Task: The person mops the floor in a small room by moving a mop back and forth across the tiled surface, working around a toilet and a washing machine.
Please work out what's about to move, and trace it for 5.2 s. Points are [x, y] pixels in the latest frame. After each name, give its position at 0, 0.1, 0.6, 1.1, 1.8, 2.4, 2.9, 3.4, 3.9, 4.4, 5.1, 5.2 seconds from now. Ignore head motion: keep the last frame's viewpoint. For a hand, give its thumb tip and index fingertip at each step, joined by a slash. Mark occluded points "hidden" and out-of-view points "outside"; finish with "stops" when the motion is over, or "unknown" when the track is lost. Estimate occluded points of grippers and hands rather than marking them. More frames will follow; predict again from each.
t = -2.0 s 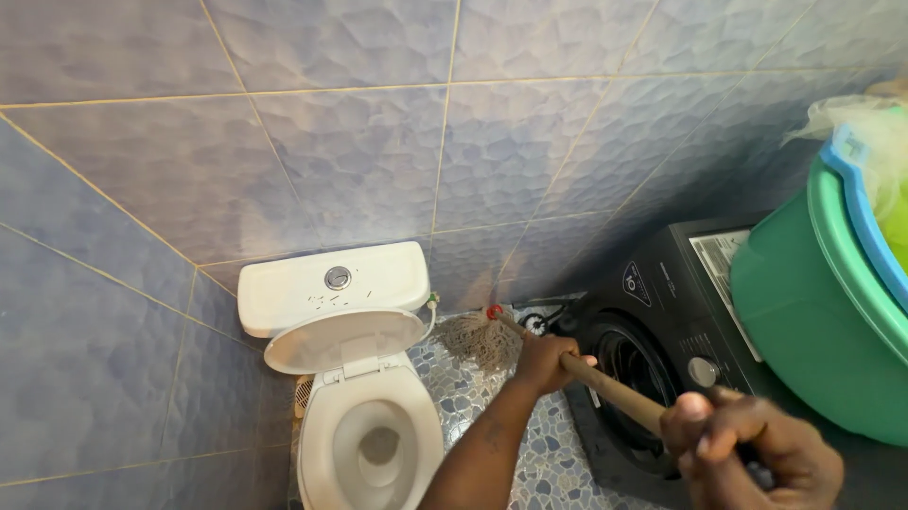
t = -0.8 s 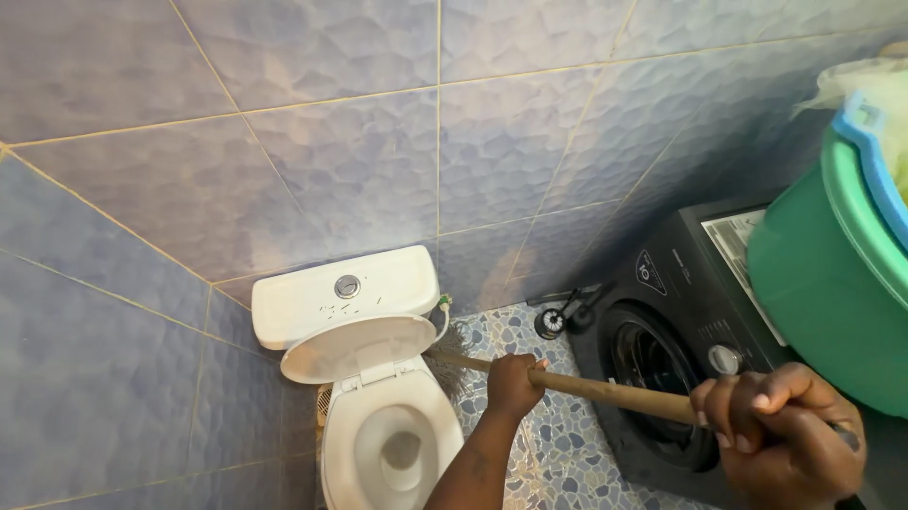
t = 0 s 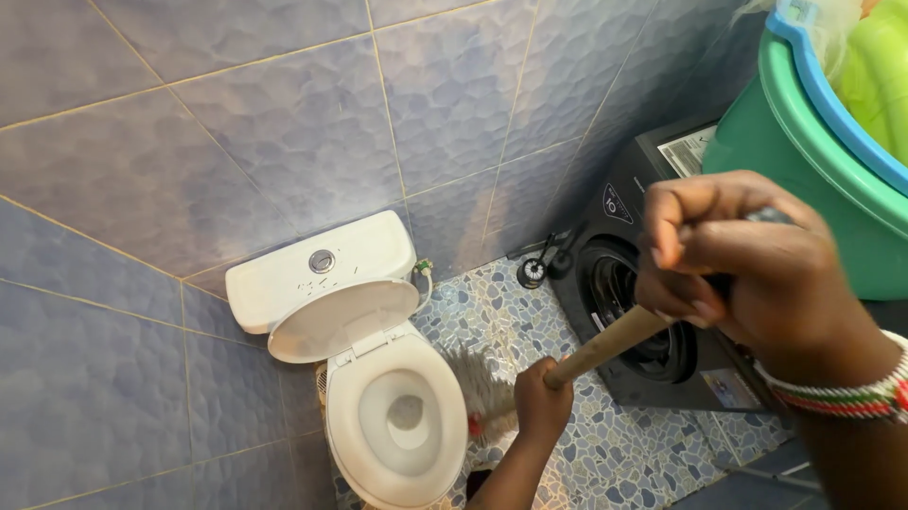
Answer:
string mop with wooden handle: [562, 374] [562, 381] [555, 322] [615, 387] outside outside outside outside outside outside outside outside
left hand: [569, 362]/[557, 386] [569, 377]/[559, 394] [557, 304]/[544, 325] [608, 359]/[589, 371] outside outside outside outside outside outside outside outside
right hand: [681, 242]/[682, 267] [659, 226]/[659, 247] [707, 293]/[706, 304] [813, 480]/[790, 501] outside outside unknown

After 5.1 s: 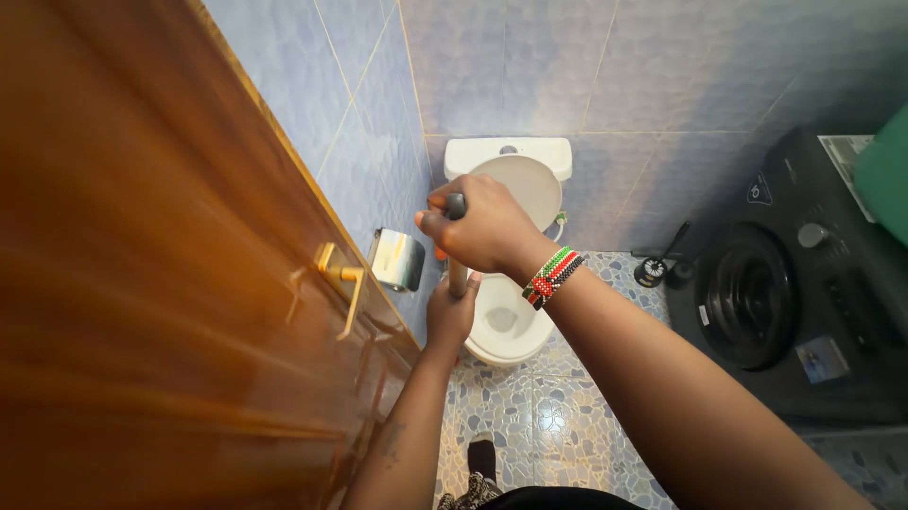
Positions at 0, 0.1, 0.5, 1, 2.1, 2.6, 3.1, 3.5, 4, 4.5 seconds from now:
string mop with wooden handle: [457, 280] [463, 293] [537, 351] [651, 408] [590, 474] [523, 476] outside outside [629, 509] outside
left hand: [478, 274]/[473, 289] [484, 285]/[476, 307] [559, 346]/[550, 354] [641, 364]/[676, 356] [598, 466]/[586, 461] [542, 454]/[523, 453] [497, 489]/[480, 485] [534, 506]/[516, 495] [646, 484]/[633, 438] outside
right hand: [420, 219]/[448, 240] [431, 229]/[453, 250] [515, 293]/[545, 324] [658, 403]/[660, 403] [675, 444]/[667, 475] [599, 471]/[606, 499] [534, 503]/outside outside outside outside

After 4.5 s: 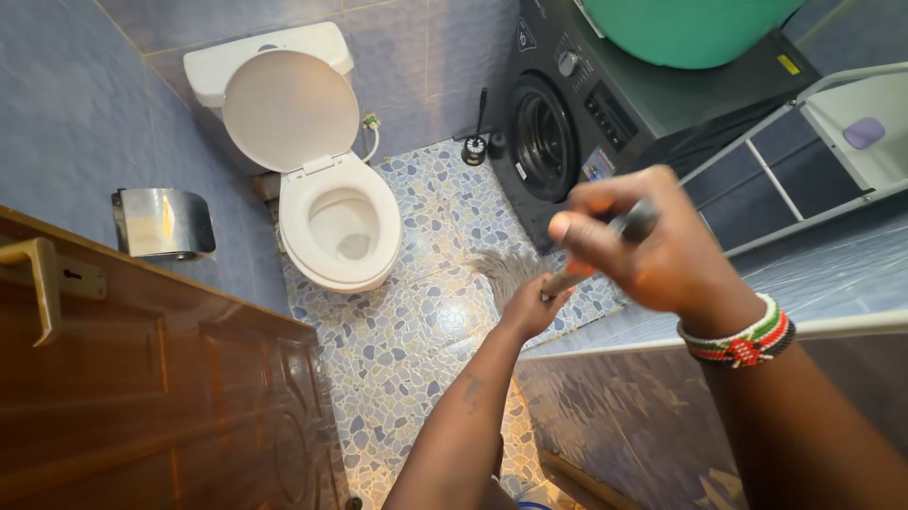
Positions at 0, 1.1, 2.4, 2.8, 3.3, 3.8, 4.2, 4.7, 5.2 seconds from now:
string mop with wooden handle: [552, 289] [492, 316] [485, 210] [478, 265] [503, 264] [554, 293] [565, 285] [477, 300] [389, 353]
left hand: [571, 292]/[560, 288] [490, 317]/[489, 332] [510, 247]/[495, 218] [509, 266]/[489, 284] [503, 251]/[512, 266] [586, 297]/[594, 292] [566, 295]/[564, 298] [483, 296]/[479, 306] [412, 328]/[404, 344]
right hand: [556, 230]/[579, 256] [686, 89]/[674, 158] [509, 225]/[517, 246] [491, 321]/[517, 327] [502, 315]/[526, 325] [543, 276]/[567, 293] [619, 199]/[619, 232] [564, 203]/[564, 250] [407, 257]/[428, 300]

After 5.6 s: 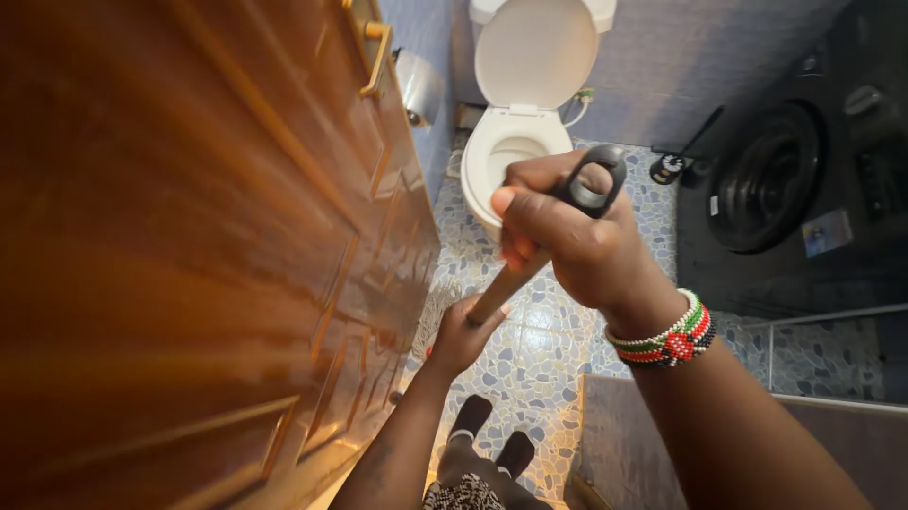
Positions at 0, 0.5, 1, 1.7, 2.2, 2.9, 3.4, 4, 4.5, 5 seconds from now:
string mop with wooden handle: [484, 307] [488, 350] [447, 453] outside outside outside outside outside outside outside
left hand: [507, 311]/[500, 313] [512, 339]/[506, 345] [495, 400]/[482, 408] outside outside outside outside outside outside outside
right hand: [504, 202]/[531, 248] [518, 269]/[543, 314] [446, 459]/[468, 509] outside outside outside outside outside unknown

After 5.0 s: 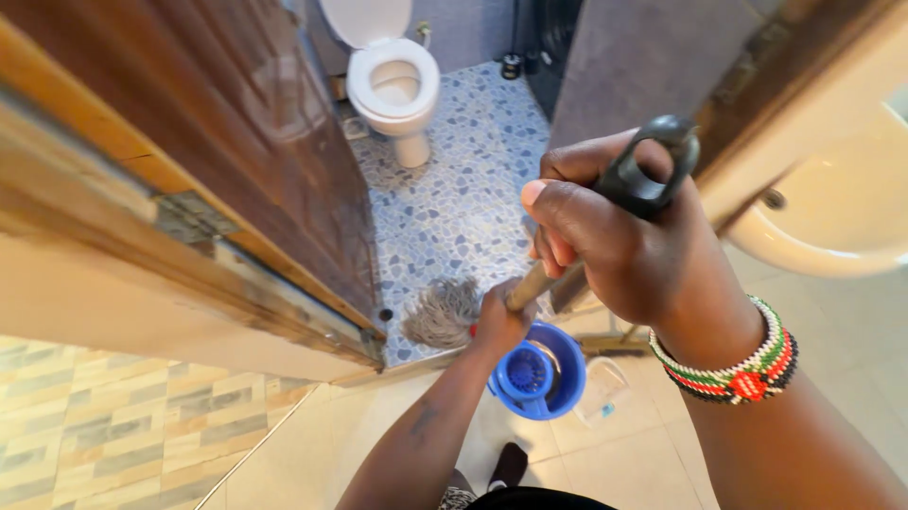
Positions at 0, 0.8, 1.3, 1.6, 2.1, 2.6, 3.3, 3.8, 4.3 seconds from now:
string mop with wooden handle: [521, 295] [473, 227] [445, 171] [453, 155] [458, 130] [471, 126] [486, 151] [504, 241] [561, 285]
left hand: [529, 302]/[532, 300] [478, 238]/[479, 241] [471, 183]/[458, 187] [484, 176]/[473, 168] [474, 194]/[465, 164] [499, 177]/[496, 168] [503, 191]/[495, 191] [523, 260]/[505, 269] [576, 295]/[564, 299]
right hand: [538, 195]/[562, 238] [475, 213]/[502, 209] [477, 141]/[490, 161] [487, 119]/[493, 142] [463, 173]/[464, 170] [441, 113]/[448, 122] [549, 19]/[544, 58] [629, 140]/[607, 182] [587, 259]/[591, 296]

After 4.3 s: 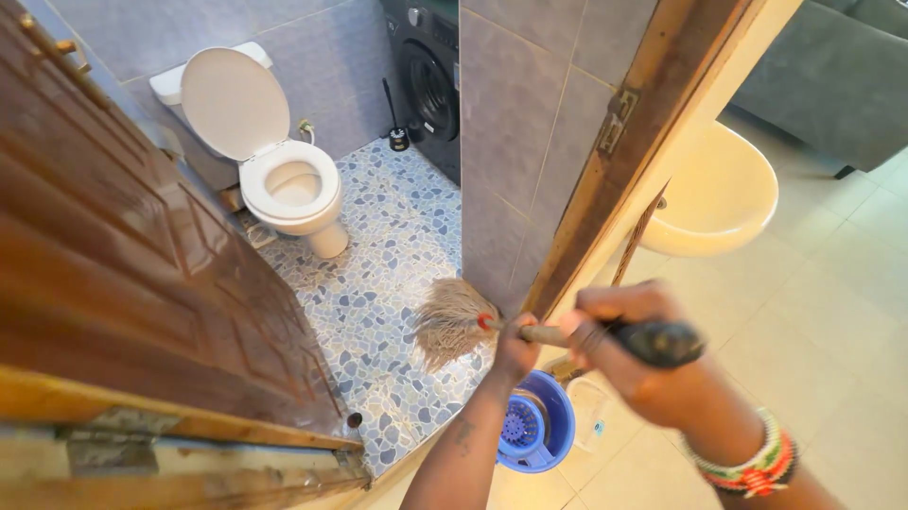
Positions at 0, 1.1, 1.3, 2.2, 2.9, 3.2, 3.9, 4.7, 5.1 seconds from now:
string mop with wooden handle: [533, 333] [401, 221] [392, 211] [383, 186] [289, 219] [300, 203] [413, 301] [422, 347] [450, 401]
left hand: [544, 329]/[535, 337] [425, 235]/[415, 239] [415, 224]/[404, 225] [418, 198]/[407, 209] [309, 226]/[318, 226] [338, 229]/[324, 228] [431, 309]/[414, 311] [435, 381]/[423, 367] [438, 418]/[407, 393]
right hand: [563, 321]/[579, 355] [396, 219]/[404, 223] [395, 213]/[404, 216] outside [227, 165]/[248, 177] [262, 90]/[266, 101] [323, 139]/[381, 130] [369, 357]/[409, 308] [438, 397]/[426, 359]

